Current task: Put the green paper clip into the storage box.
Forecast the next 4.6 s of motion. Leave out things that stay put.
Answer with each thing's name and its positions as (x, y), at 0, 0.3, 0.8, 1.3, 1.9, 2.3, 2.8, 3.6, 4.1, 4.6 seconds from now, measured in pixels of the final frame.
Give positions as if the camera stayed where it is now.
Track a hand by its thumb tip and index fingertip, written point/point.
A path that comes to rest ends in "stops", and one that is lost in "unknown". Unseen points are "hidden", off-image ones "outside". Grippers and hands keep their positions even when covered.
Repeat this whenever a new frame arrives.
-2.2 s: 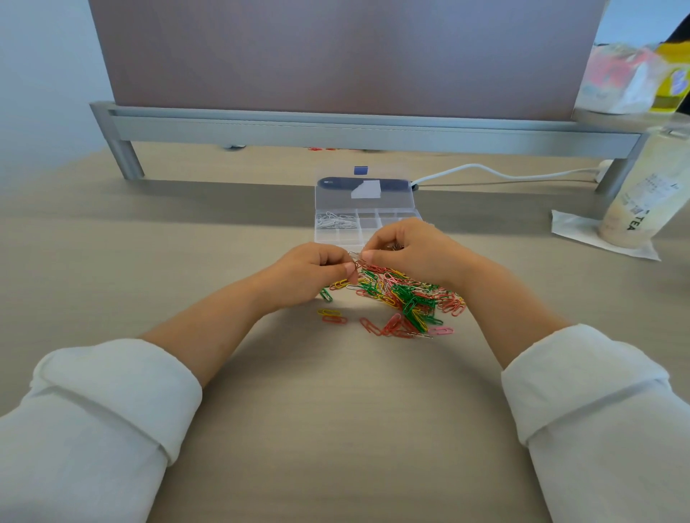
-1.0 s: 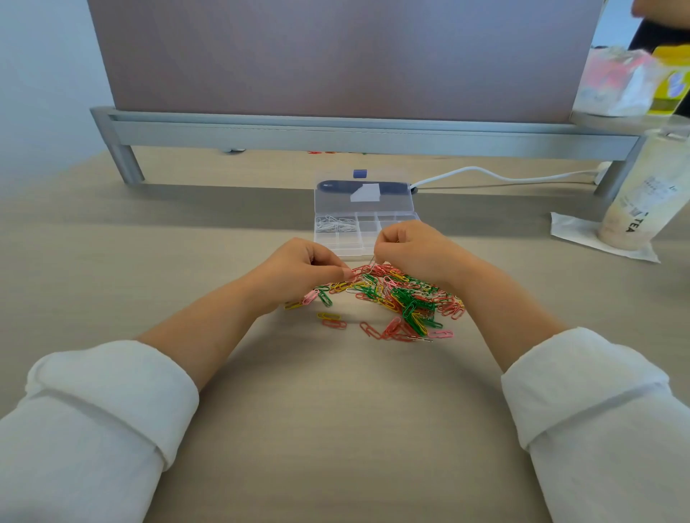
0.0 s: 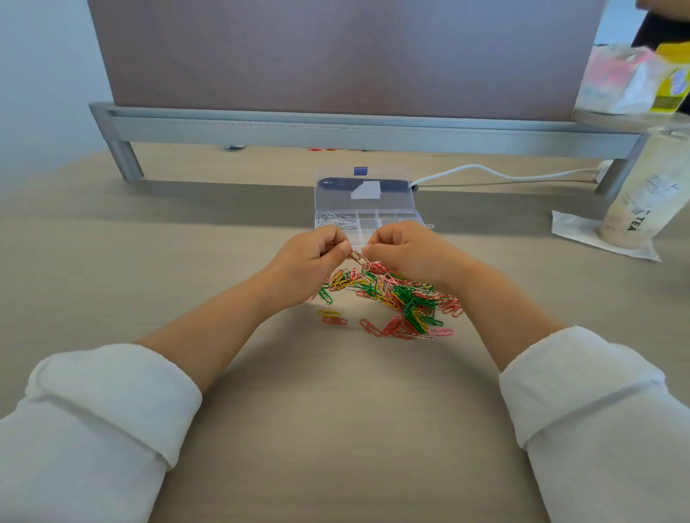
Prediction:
red paper clip: (359, 259) (357, 271) (350, 307) (344, 314) stops
white paper clip: hidden hidden hidden hidden hidden hidden (395, 301) (381, 295) (351, 249) (330, 216)
left hand: (348, 241)/(350, 257) (355, 251)/(351, 263) (355, 288)/(342, 298) (356, 274)/(359, 268) (351, 282)/(350, 273) (363, 277)/(362, 274) (390, 294)/(391, 290) (380, 284)/(391, 275) (357, 233)/(350, 239) (329, 201)/(324, 208)
right hand: (358, 249)/(366, 264) (353, 259)/(365, 271) (375, 249)/(385, 260) (386, 257)/(388, 266) (380, 254)/(361, 269) (378, 254)/(366, 271) (389, 252)/(388, 265) (387, 253)/(381, 266) (371, 256)/(368, 265) (373, 253)/(369, 262)

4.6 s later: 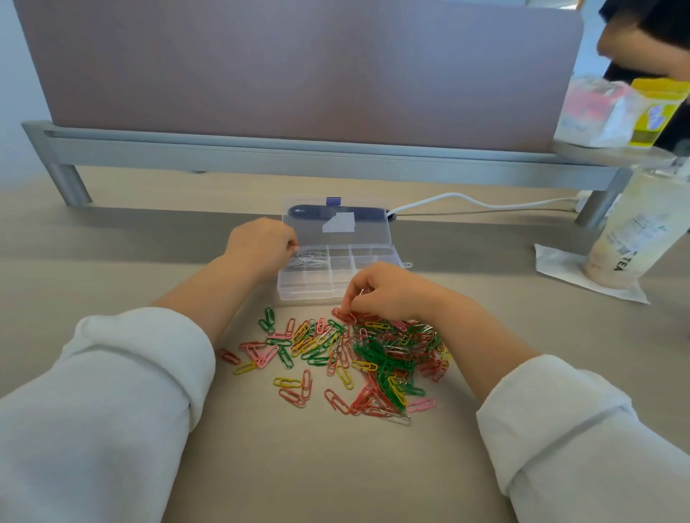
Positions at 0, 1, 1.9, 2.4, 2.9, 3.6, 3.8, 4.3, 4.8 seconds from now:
left hand: (296, 237)/(292, 243) (296, 316)/(306, 316) (312, 297)/(297, 317) (317, 290)/(324, 303) (336, 299)/(339, 323) (340, 331)/(339, 324) (364, 346)/(358, 334) (348, 343)/(342, 339) (341, 306)/(350, 301)
right hand: (343, 303)/(339, 312) (326, 335)/(329, 332) (338, 337)/(338, 340) (360, 306)/(340, 310) (356, 299)/(366, 332) (370, 343)/(378, 346) (361, 344)/(365, 336) (358, 317)/(367, 320) (372, 310)/(353, 314)

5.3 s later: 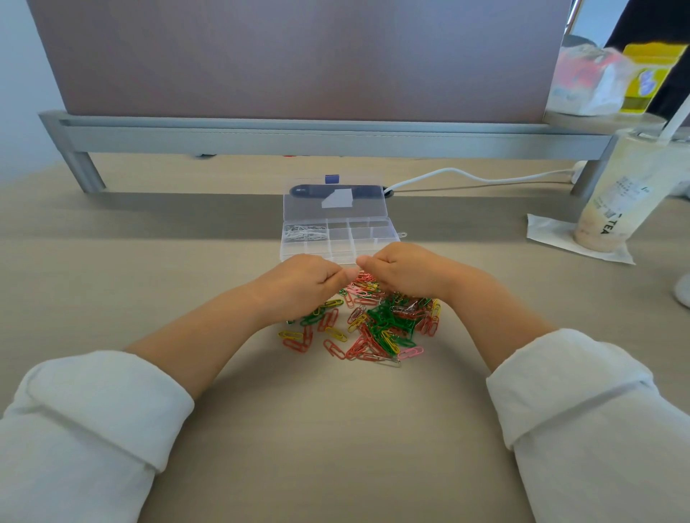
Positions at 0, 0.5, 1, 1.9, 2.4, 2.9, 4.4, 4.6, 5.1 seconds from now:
left hand: (359, 268)/(333, 301) (363, 306)/(356, 300) (356, 276)/(340, 294) (348, 264)/(351, 285) (352, 248)/(350, 259) (362, 251)/(343, 276) (343, 292)/(343, 289) (337, 290)/(337, 287) (337, 293)/(336, 290)
right hand: (353, 255)/(385, 286) (381, 301)/(382, 296) (374, 303)/(373, 297) (386, 257)/(389, 276) (378, 286)/(378, 290) (376, 294)/(380, 289) (370, 276)/(369, 279) (374, 284)/(373, 283) (378, 285)/(376, 284)

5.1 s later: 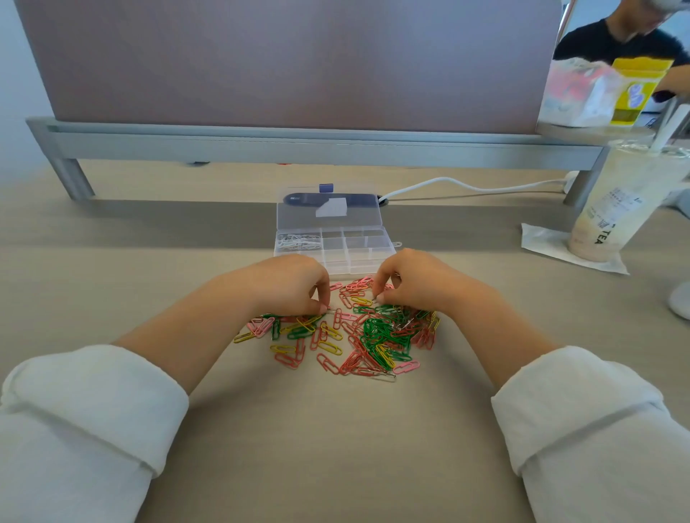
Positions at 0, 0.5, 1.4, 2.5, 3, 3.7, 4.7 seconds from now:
left hand: (331, 304)/(330, 301) (330, 286)/(327, 292) (345, 287)/(337, 293) (393, 265)/(372, 298) (409, 290)/(395, 298) (401, 298)/(395, 289) (390, 304)/(385, 294)
right hand: (373, 296)/(371, 295) (368, 287)/(374, 294) (372, 268)/(359, 273) (403, 328)/(400, 321) (410, 306)/(416, 309) (414, 278)/(402, 295) (406, 320)/(400, 309)

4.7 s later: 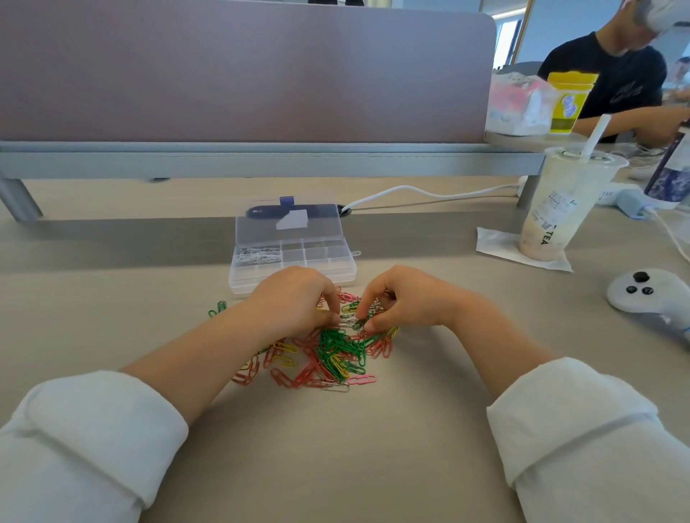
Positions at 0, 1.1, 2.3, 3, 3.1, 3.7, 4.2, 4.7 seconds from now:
left hand: (347, 314)/(342, 304) (345, 318)/(342, 314) (313, 277)/(309, 290) (248, 234)/(245, 244) (248, 234)/(245, 243) (319, 260)/(307, 290) (355, 317)/(351, 311) (348, 279)/(345, 288)
right hand: (362, 329)/(356, 318) (361, 324)/(363, 319) (338, 325)/(352, 328) (272, 277)/(297, 300) (275, 268)/(306, 296) (349, 254)/(338, 274) (374, 309)/(375, 305) (373, 314)/(375, 308)

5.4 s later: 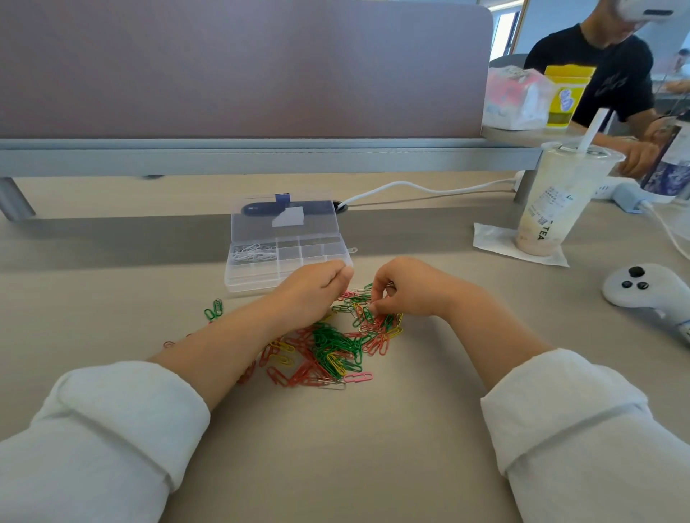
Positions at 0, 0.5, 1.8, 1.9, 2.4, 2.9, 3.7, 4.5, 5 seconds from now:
small bunch of white paper clips: hidden hidden hidden hidden (353, 280) hidden hidden (345, 263) hidden
left hand: (352, 266)/(343, 295) (349, 300)/(343, 293) (348, 296)/(350, 293) (346, 295)/(348, 295) (350, 274)/(342, 284) (345, 260)/(354, 273) (361, 288)/(357, 284) (349, 259)/(358, 262) (368, 271)/(353, 300)
right hand: (367, 309)/(372, 306) (368, 310)/(372, 305) (363, 266)/(388, 295) (368, 271)/(382, 297) (374, 311)/(377, 309) (377, 280)/(376, 285) (385, 273)/(381, 299) (375, 289)/(378, 297) (377, 276)/(401, 297)

